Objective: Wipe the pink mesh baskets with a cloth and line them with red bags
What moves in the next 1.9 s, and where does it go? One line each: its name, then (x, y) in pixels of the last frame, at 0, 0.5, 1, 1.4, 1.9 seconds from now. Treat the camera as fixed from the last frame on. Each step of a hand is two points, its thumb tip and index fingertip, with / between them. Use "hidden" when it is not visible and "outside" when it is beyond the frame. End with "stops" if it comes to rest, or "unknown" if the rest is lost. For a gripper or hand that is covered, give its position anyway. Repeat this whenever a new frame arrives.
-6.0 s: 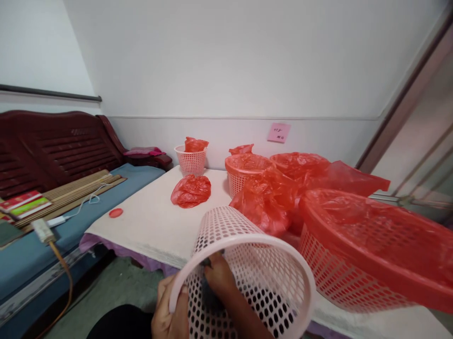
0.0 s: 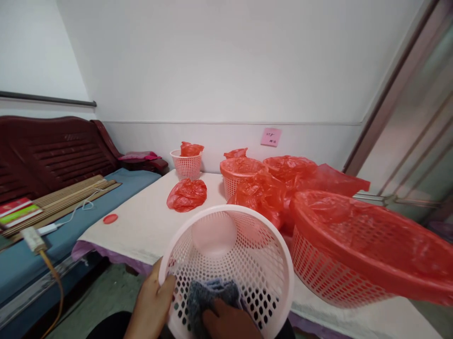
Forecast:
pale pink mesh basket: (225, 266) (219, 253) (220, 266) (224, 270) (222, 273)
blue-gray cloth: (211, 300) (213, 291) (217, 283) (197, 276) (213, 254)
left hand: (175, 271)/(177, 254) (181, 261)/(181, 254) (176, 294)/(180, 284) (180, 289)/(186, 283) (175, 289)/(183, 282)
right hand: (212, 323)/(209, 321) (207, 307)/(202, 292) (228, 298)/(218, 293) (199, 289)/(193, 276) (208, 260)/(205, 259)

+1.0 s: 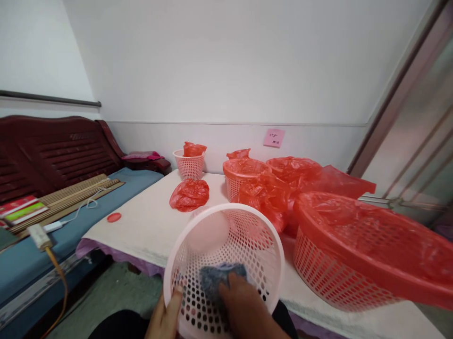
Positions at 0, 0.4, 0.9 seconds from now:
blue-gray cloth: (219, 282) (199, 276) (216, 253)
right hand: (231, 297)/(221, 293) (202, 289)/(196, 275) (211, 260)/(207, 259)

